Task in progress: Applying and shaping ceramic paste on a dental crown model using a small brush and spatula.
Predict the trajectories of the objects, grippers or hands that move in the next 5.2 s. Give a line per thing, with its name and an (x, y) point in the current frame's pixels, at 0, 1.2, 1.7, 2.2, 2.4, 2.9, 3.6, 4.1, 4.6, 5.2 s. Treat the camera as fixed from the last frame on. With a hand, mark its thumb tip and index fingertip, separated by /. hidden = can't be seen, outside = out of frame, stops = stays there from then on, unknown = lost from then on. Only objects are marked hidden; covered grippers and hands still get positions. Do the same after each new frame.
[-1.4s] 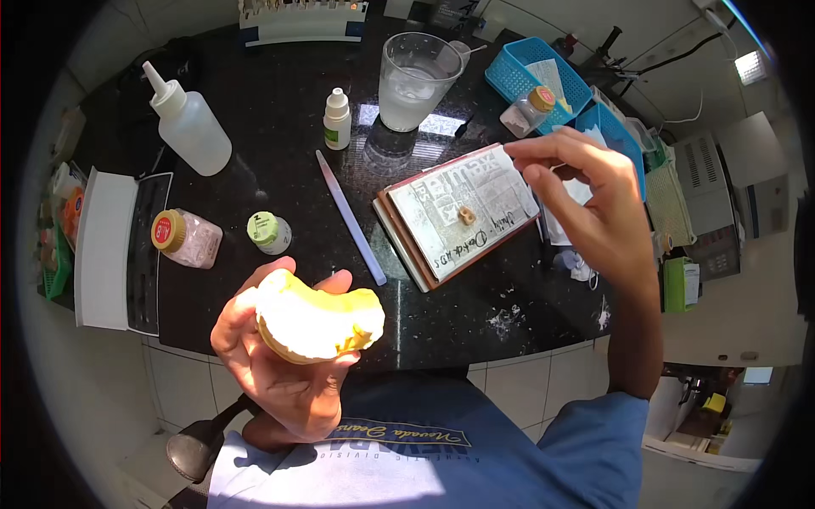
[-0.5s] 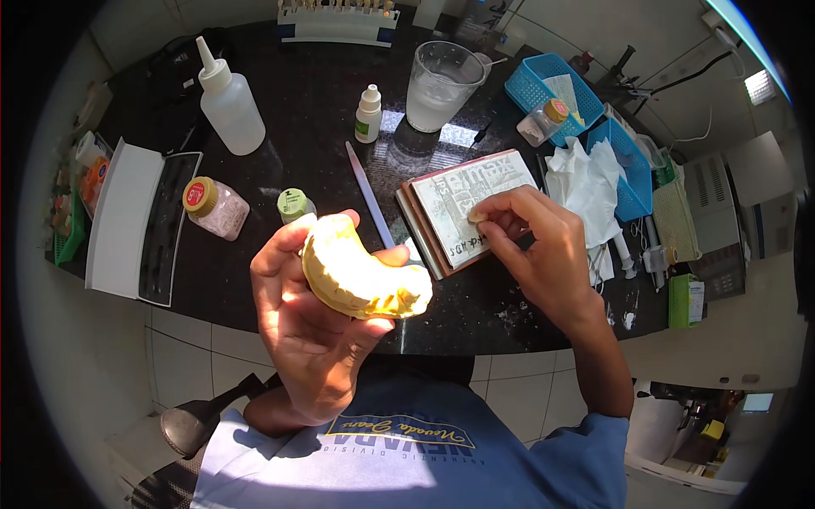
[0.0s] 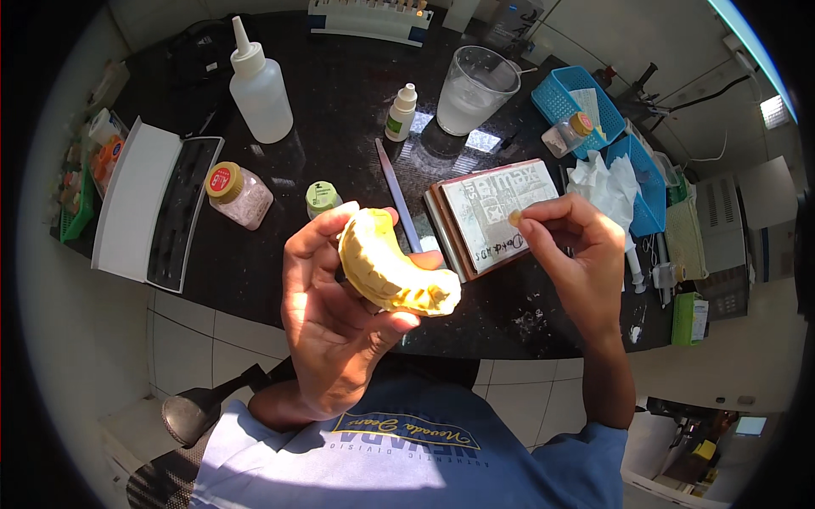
yellow dental model: (392, 272) (448, 281) (405, 260) (418, 239) (414, 230) (418, 237) (452, 269) (469, 274) (476, 275) (481, 278)
small ceramic dental crown: (516, 218) (478, 308) (431, 272) (448, 237) (444, 225) (446, 230) (498, 268) (515, 274) stops
black-handled brush: (571, 236) (571, 236) (571, 236) (588, 228) (594, 225) (626, 213) (641, 354) (641, 356) (651, 349) (654, 361)
left hand: (416, 326)/(339, 205) (468, 334)/(421, 218) (432, 309)/(362, 187) (455, 280)/(384, 189) (455, 271)/(405, 166) (461, 279)/(429, 209) (498, 306)/(437, 235) (513, 311)/(451, 241) (507, 308)/(454, 245) (513, 315)/(460, 243)
right hand: (527, 226)/(530, 220) (498, 313)/(496, 289) (594, 212)/(594, 203) (575, 235)/(579, 217) (584, 229)/(578, 208) (627, 203)/(611, 192) (602, 335)/(602, 289) (596, 344)/(605, 295) (625, 360)/(618, 305) (630, 358)/(618, 296)

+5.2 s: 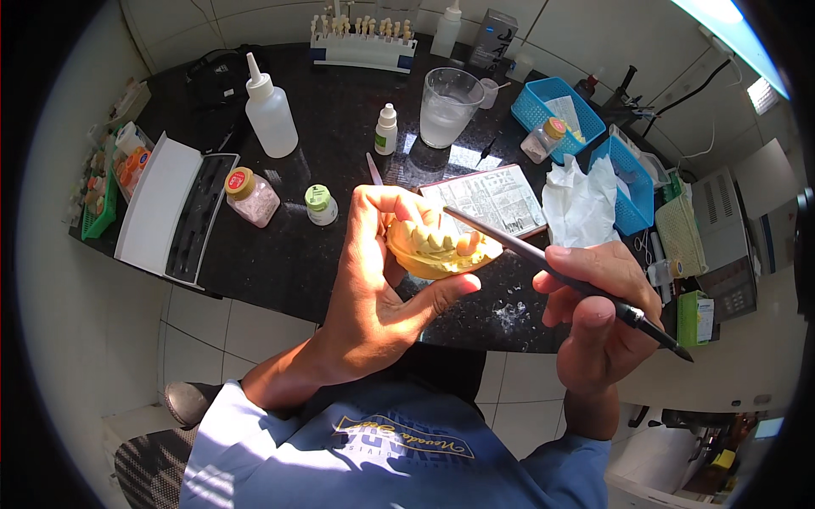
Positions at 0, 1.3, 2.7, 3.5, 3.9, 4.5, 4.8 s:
yellow dental model: (439, 252) (464, 285) (434, 198) (431, 217) stops
small ceramic dental crown: (467, 243) (479, 290) (458, 196) (454, 213) stops
black-handled brush: (570, 281) (546, 318) (564, 219) (540, 221) (543, 212) stops
left hand: (474, 288)/(419, 222) (461, 305)/(450, 316) (458, 240)/(446, 195) (455, 241)/(444, 216) (456, 241)/(445, 218) (450, 249)/(439, 216) (451, 250)/(440, 216)
right hand: (574, 305)/(561, 253) (568, 376)/(565, 336) (570, 237)/(575, 210) (567, 235)/(553, 214) (578, 228)/(556, 212) (582, 228)/(553, 206) (585, 229)/(557, 202)

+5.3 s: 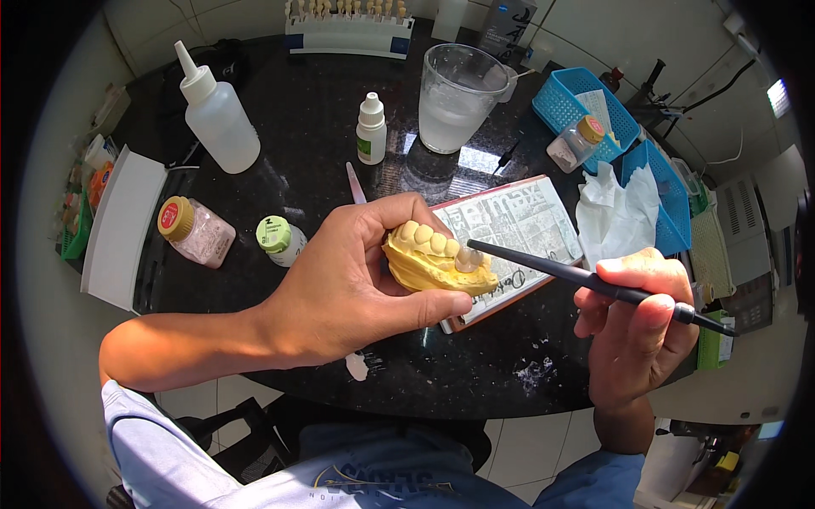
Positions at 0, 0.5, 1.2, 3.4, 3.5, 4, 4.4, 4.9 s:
yellow dental model: (436, 262) (435, 265) (436, 265) (441, 276) (441, 276) (441, 278) (424, 276) (442, 284)
small ceramic dental crown: (469, 260) (469, 262) (471, 261) (473, 270) (475, 271) (480, 275) (481, 279) (484, 284)
black-handled brush: (605, 285) (605, 291) (607, 278) (623, 250) (624, 247) (600, 319) (516, 349) (675, 244)
large white paper tissue: (618, 214) (618, 214) (618, 214) (618, 214) (619, 210) (520, 215) (494, 228) (567, 191)
left hand: (464, 314)/(451, 258) (467, 307)/(451, 263) (468, 320)/(450, 257) (466, 330)/(470, 258) unknown
right hand: (662, 308)/(614, 259) (676, 333)/(624, 258) (665, 324)/(617, 265) (608, 258)/(614, 253) (609, 257)/(614, 248) (550, 314)/(543, 277) (517, 341)/(487, 290) (643, 216)/(644, 184)

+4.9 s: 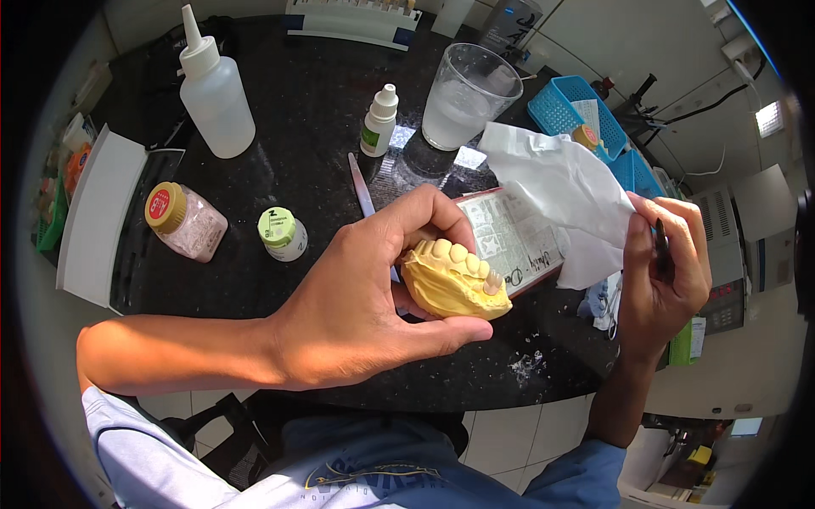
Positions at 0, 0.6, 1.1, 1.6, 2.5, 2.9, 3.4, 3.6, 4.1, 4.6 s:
yellow dental model: (452, 281) (457, 282) (469, 291) (472, 294) (472, 294) (473, 293) (483, 274) (483, 282) stops
small ceramic dental crown: (493, 282) (498, 287) (507, 305) (505, 310) (507, 308) (501, 305) (500, 297) (502, 301) (501, 302) (506, 312)
black-handled brush: (662, 252) (630, 267) (595, 265) (582, 271) (574, 268) (573, 264) (574, 260) (575, 260) (574, 260) (580, 274)
large white paper tissue: (567, 197) (537, 196) stops
left hand: (477, 341)/(467, 254) (479, 348)/(474, 253) (476, 361)/(499, 262) (477, 370)/(501, 264) (473, 367)/(499, 262) (473, 366)/(497, 260) (500, 316)/(484, 203) (500, 312)/(483, 212) (500, 305)/(486, 216) (492, 322)/(486, 216)
right hand: (634, 225)/(639, 198) (543, 276)/(545, 260) (525, 305)/(518, 290) (516, 316)/(512, 298) (520, 305)/(510, 294) (520, 300)/(511, 291) (515, 300)/(513, 296) (521, 299)/(513, 293) (519, 296)/(512, 295) (524, 310)/(515, 295)

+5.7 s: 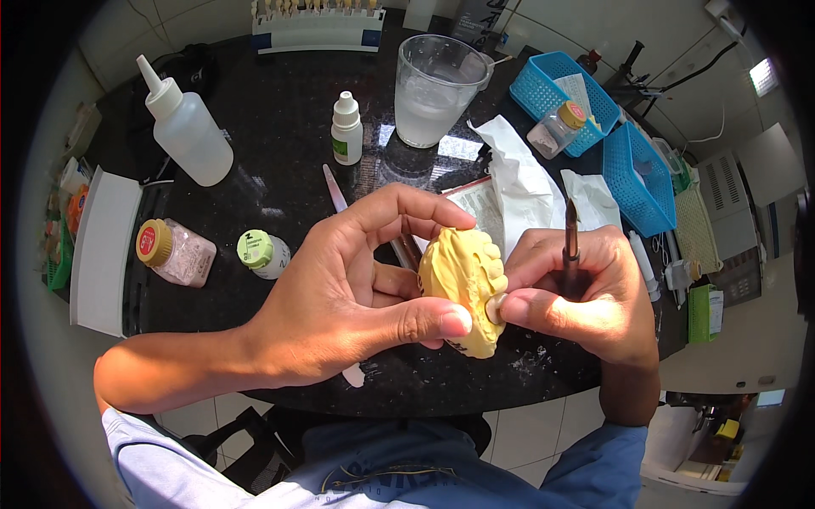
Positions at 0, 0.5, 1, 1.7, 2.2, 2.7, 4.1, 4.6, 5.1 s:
yellow dental model: (463, 289) (463, 283) (440, 243) (454, 237) (455, 239) (454, 238) (454, 227) stops
small ceramic dental crown: (497, 308) (504, 299) (561, 267) (579, 238) hidden hidden (539, 335) (456, 372) (357, 405)
black-handled brush: (572, 265) (576, 256) (616, 219) (647, 234) (552, 255) (545, 256) (589, 295) (521, 344) (598, 384)
left hand: (466, 323)/(455, 221) (465, 315)/(455, 216) (460, 296)/(438, 187) (435, 272)/(437, 236) (422, 282)/(421, 239) (423, 287)/(425, 234) (496, 403)/(493, 318) (464, 393)/(422, 373) (354, 430)/(337, 382)
right hand: (516, 311)/(513, 302) (515, 296)/(511, 289) (578, 255)/(548, 259) (589, 240)/(586, 230) (539, 269)/(553, 253) (534, 269)/(547, 251) (564, 327)/(513, 320) (487, 360)/(455, 350) (690, 319)/(585, 317)

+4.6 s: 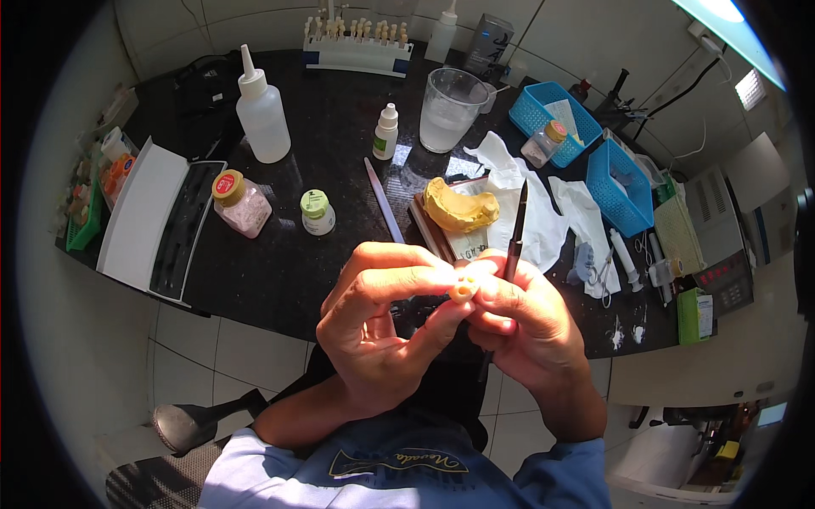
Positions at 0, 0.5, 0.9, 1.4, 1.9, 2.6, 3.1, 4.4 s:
small ceramic dental crown: (463, 289) (388, 311) (362, 365) (372, 361) (375, 364) (377, 370) (374, 371) (379, 367)
black-handled brush: (509, 270) (578, 322) (479, 358) (514, 323) (507, 329) (449, 362) (448, 362) (430, 393)
left hand: (469, 311)/(440, 280) (385, 327)/(373, 298) (353, 364)/(353, 349) (366, 369)/(367, 347) (367, 370)/(372, 347) (371, 369)/(367, 359) stops
right hand: (485, 278)/(462, 278) (649, 267)/(558, 260) (455, 353)/(455, 328) (509, 344)/(529, 254) (546, 426)/(500, 363) (428, 364)/(448, 350) (430, 365)/(447, 349) (428, 407)/(415, 383)

